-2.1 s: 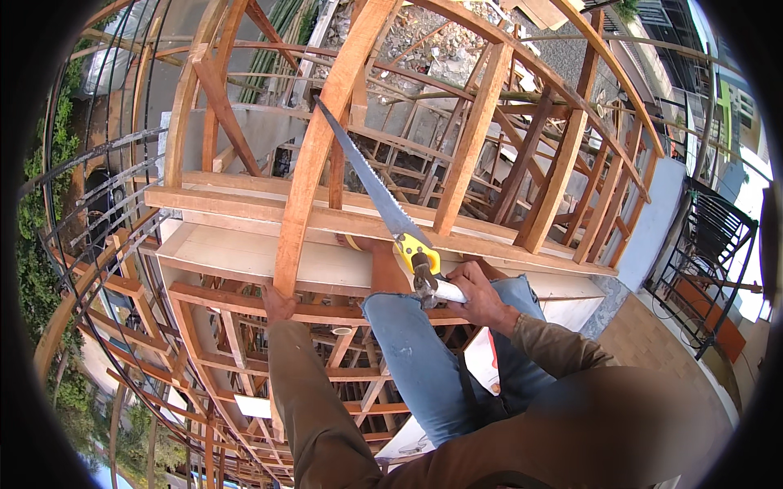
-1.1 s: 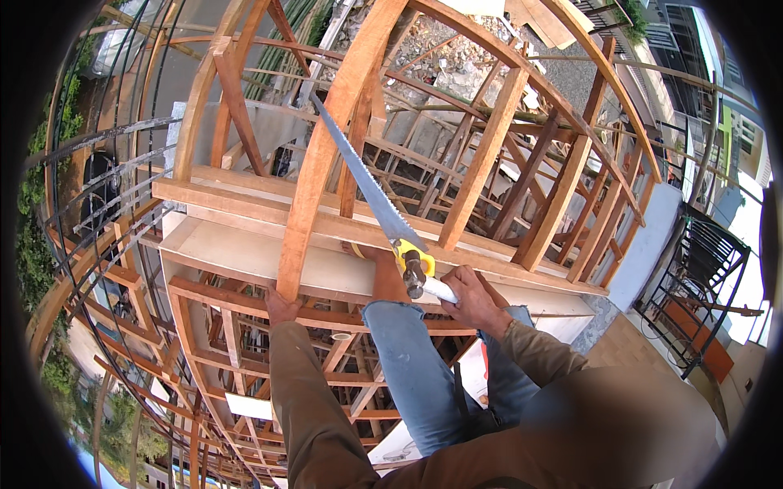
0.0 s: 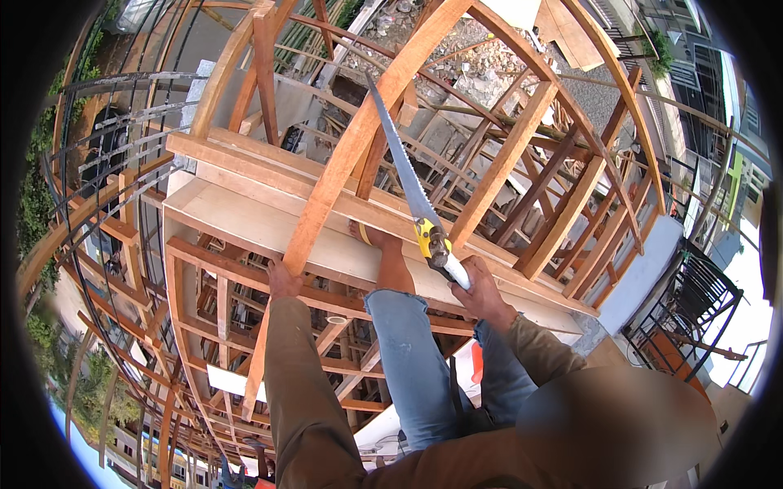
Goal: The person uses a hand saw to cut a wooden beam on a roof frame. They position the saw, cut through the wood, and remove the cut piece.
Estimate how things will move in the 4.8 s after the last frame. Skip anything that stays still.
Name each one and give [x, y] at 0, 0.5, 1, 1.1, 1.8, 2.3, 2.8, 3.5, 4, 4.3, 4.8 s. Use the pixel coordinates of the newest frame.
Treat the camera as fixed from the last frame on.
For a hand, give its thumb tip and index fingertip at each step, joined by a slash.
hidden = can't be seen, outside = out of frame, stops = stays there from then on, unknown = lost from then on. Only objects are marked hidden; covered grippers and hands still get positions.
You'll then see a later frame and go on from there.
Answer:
hand saw with yellow and black handle: [412, 189] [443, 197] [432, 195] [422, 200] [327, 294] [305, 350] [310, 296] [426, 207] [453, 159] [447, 165] [442, 167]
hammer with white handle: [447, 259] [476, 265] [468, 282] [462, 286] [396, 317] [351, 233] [295, 203] stops
long wooden beam: [317, 210] [317, 216] [297, 253] [292, 263] [274, 285] [274, 285] [274, 285] [325, 203] [330, 195] [332, 195] [335, 188]
left hand: [301, 277]/[277, 256] [308, 272]/[286, 256] [309, 266]/[289, 251] [306, 264]/[284, 250] [359, 301]/[371, 298] [332, 347]/[344, 332] [334, 309]/[352, 307] [340, 233]/[296, 227] [316, 250]/[296, 236] stops
right hand: [453, 286]/[456, 273] [481, 282]/[481, 264] [482, 283]/[489, 271] [479, 286]/[484, 275] [426, 316]/[426, 297] [347, 237]/[349, 223] [388, 299]/[381, 271] [467, 273]/[475, 261] [483, 227]/[490, 223] [476, 233]/[483, 226] [471, 237]/[476, 233]

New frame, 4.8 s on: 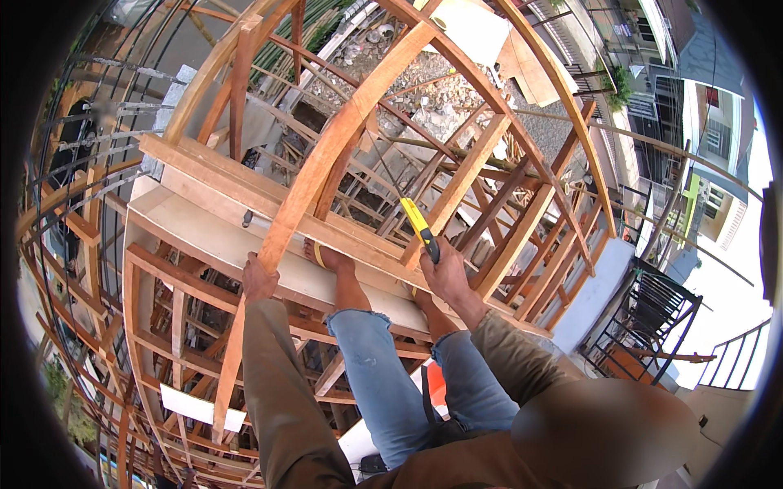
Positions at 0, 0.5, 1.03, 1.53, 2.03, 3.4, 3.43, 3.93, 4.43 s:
hand saw with yellow and black handle: [398, 188] [395, 188] [406, 175] [410, 179] [406, 189] [307, 230] [304, 231] [283, 242] [275, 246]
long wooden beam: [294, 208] [292, 211] [291, 209] [295, 212] [290, 211] [295, 223] [295, 224] [289, 232] [288, 233]
right hand: [424, 254]/[429, 250] [420, 254]/[427, 249] [434, 239]/[438, 238] [435, 240]/[440, 239] [431, 245]/[435, 240] [373, 277]/[362, 229] [371, 277]/[359, 229] [347, 286]/[319, 240] [328, 287]/[304, 242]

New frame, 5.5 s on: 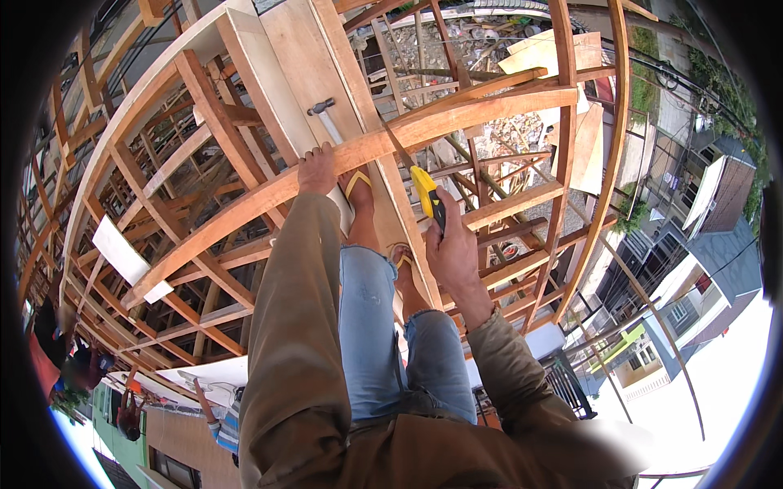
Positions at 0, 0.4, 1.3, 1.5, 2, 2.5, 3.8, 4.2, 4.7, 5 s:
hand saw with yellow and black handle: [410, 164] [446, 181] [383, 209] [376, 203] [372, 201] [379, 200] [380, 199] [363, 188] [365, 197] [361, 195]
long wooden beam: [362, 149] [367, 158] [342, 162] [335, 158] [338, 154] [320, 158] [323, 160] [339, 152] stops
left hand: [332, 173]/[323, 150] [329, 186]/[322, 162] [311, 193]/[300, 166] [310, 189]/[299, 164] [302, 189]/[289, 163] [296, 180]/[285, 157] [315, 157]/[306, 155] [333, 143]/[325, 149] stops
right hand: [434, 226]/[444, 191] [464, 256]/[478, 228] [414, 272]/[418, 248] [406, 264]/[411, 239] [402, 256]/[405, 231] [412, 254]/[418, 229] [404, 249]/[409, 236] [386, 237]/[392, 225] [383, 241]/[391, 230] [380, 240]/[387, 231]

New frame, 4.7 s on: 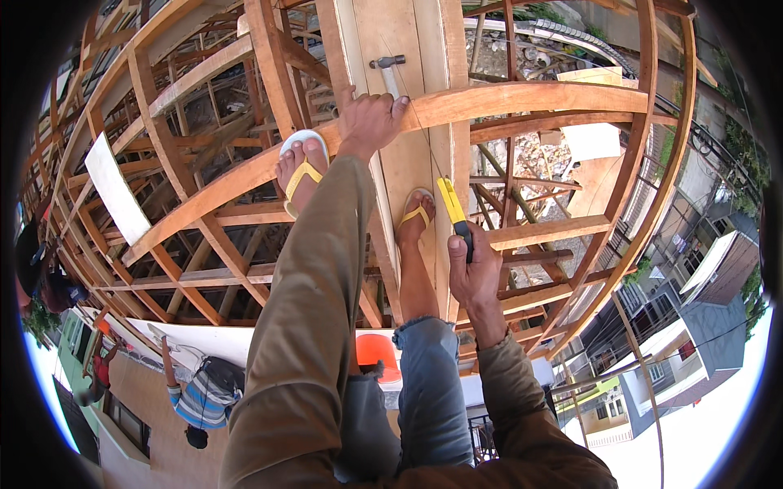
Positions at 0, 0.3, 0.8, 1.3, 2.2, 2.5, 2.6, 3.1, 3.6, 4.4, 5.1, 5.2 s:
hand saw with yellow and black handle: [439, 171] [437, 167] [438, 170] [447, 212] [437, 163] [457, 221] [434, 143] [425, 121] [447, 206] [446, 209] [423, 156] [426, 187]
long wooden beam: [410, 115] [412, 114] [416, 114] [417, 114] [415, 113] [412, 115] [414, 113] [408, 111] [403, 115] [407, 114] [468, 104] [461, 106]
left hand: [402, 97]/[388, 111] [404, 99]/[385, 113] [402, 100]/[385, 113] [403, 100]/[385, 112] [408, 103]/[389, 117] [403, 99]/[387, 112] [406, 98]/[389, 111] [408, 96]/[388, 110] [404, 99]/[385, 113] [402, 99]/[386, 114] [481, 105]/[476, 79] [506, 112]/[515, 77]
right hand: [451, 234]/[459, 223] [450, 232]/[456, 223] [446, 235]/[459, 227] [451, 263]/[461, 258] [440, 229]/[453, 220] [457, 273]/[472, 261] [444, 215]/[456, 210] [436, 197]/[445, 193] [443, 256]/[456, 246] [448, 261]/[461, 251] [417, 175]/[432, 169] [425, 222]/[439, 213]

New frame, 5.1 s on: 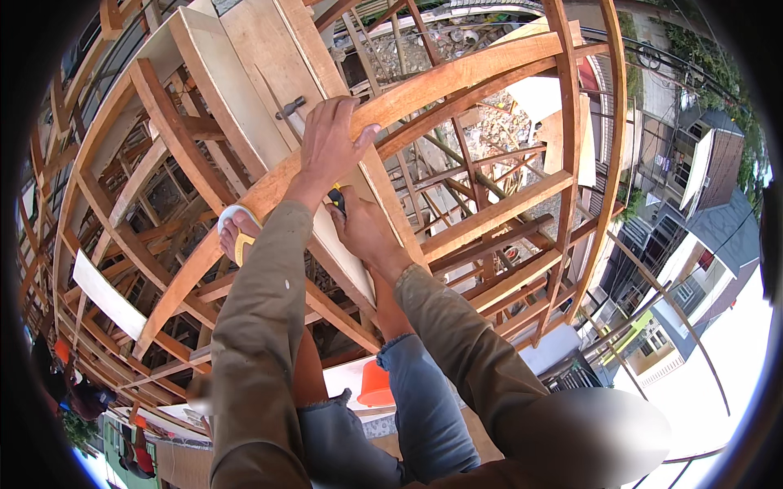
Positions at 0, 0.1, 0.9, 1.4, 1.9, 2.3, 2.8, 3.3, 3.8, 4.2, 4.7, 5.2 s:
hand saw with yellow and black handle: [333, 193] [346, 220] [331, 179] [347, 194] [336, 178] [350, 187] [348, 190] [360, 197] [339, 163] [329, 164] [329, 174] [339, 181]
long wooden beam: [355, 127] [353, 130] [308, 167] [312, 165] [311, 168] [320, 165] [317, 168] [316, 163] stops
left hand: [367, 122]/[354, 99] [400, 115]/[394, 78] [414, 98]/[416, 85] [415, 104]/[416, 87] [411, 104]/[412, 86] [419, 103]/[419, 91] [414, 105]/[415, 93] [417, 101]/[418, 90] [411, 101]/[413, 83] [413, 105]/[415, 85] [413, 107]/[415, 87] [412, 112]/[412, 90]
right hand: [333, 213]/[346, 202] [355, 253]/[367, 239] [378, 260]/[385, 244] [382, 291]/[389, 275] [396, 332]/[406, 317] [399, 322]/[411, 307] [408, 321]/[416, 309] [396, 305]/[403, 290] [380, 272]/[387, 256] [385, 272]/[391, 259] [395, 287]/[400, 275] [397, 300]/[402, 289]

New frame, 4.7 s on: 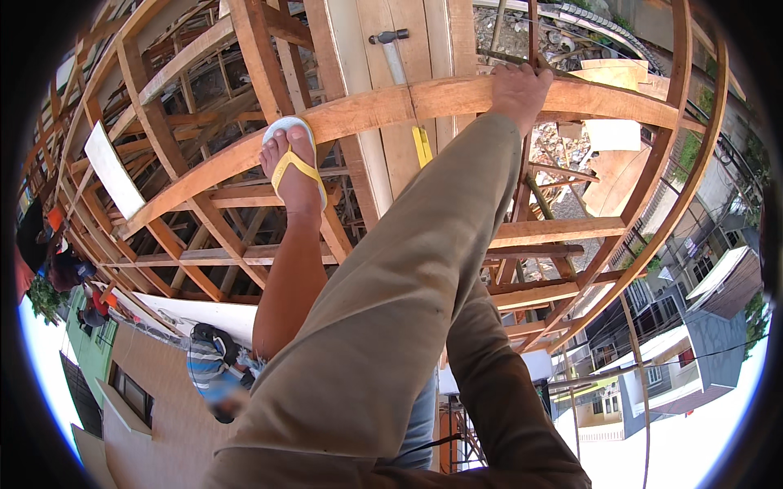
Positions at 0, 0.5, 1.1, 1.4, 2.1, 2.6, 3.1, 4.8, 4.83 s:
hand saw with yellow and black handle: [417, 125] [422, 136] [425, 144] [420, 144] [399, 109] [427, 142] [419, 146] [421, 156] [423, 158]
long wooden beam: [399, 104] [397, 104] [395, 106] [393, 103] [399, 103] [402, 106] [395, 108] [386, 114] [391, 113]
left hand: [526, 94]/[537, 76] [523, 99]/[533, 77] [519, 81]/[525, 70] [525, 91]/[531, 80] [515, 91]/[525, 72] [525, 102]/[533, 91] [521, 105]/[528, 86] [516, 100]/[522, 85] [522, 102]/[529, 87]
right hand: [446, 274]/[450, 260] [440, 287]/[444, 274] [450, 320]/[456, 302] [441, 305]/[447, 286] [413, 224]/[429, 201] [427, 270]/[431, 253] [430, 303]/[438, 286] [440, 309]/[445, 293] [434, 281]/[438, 268]

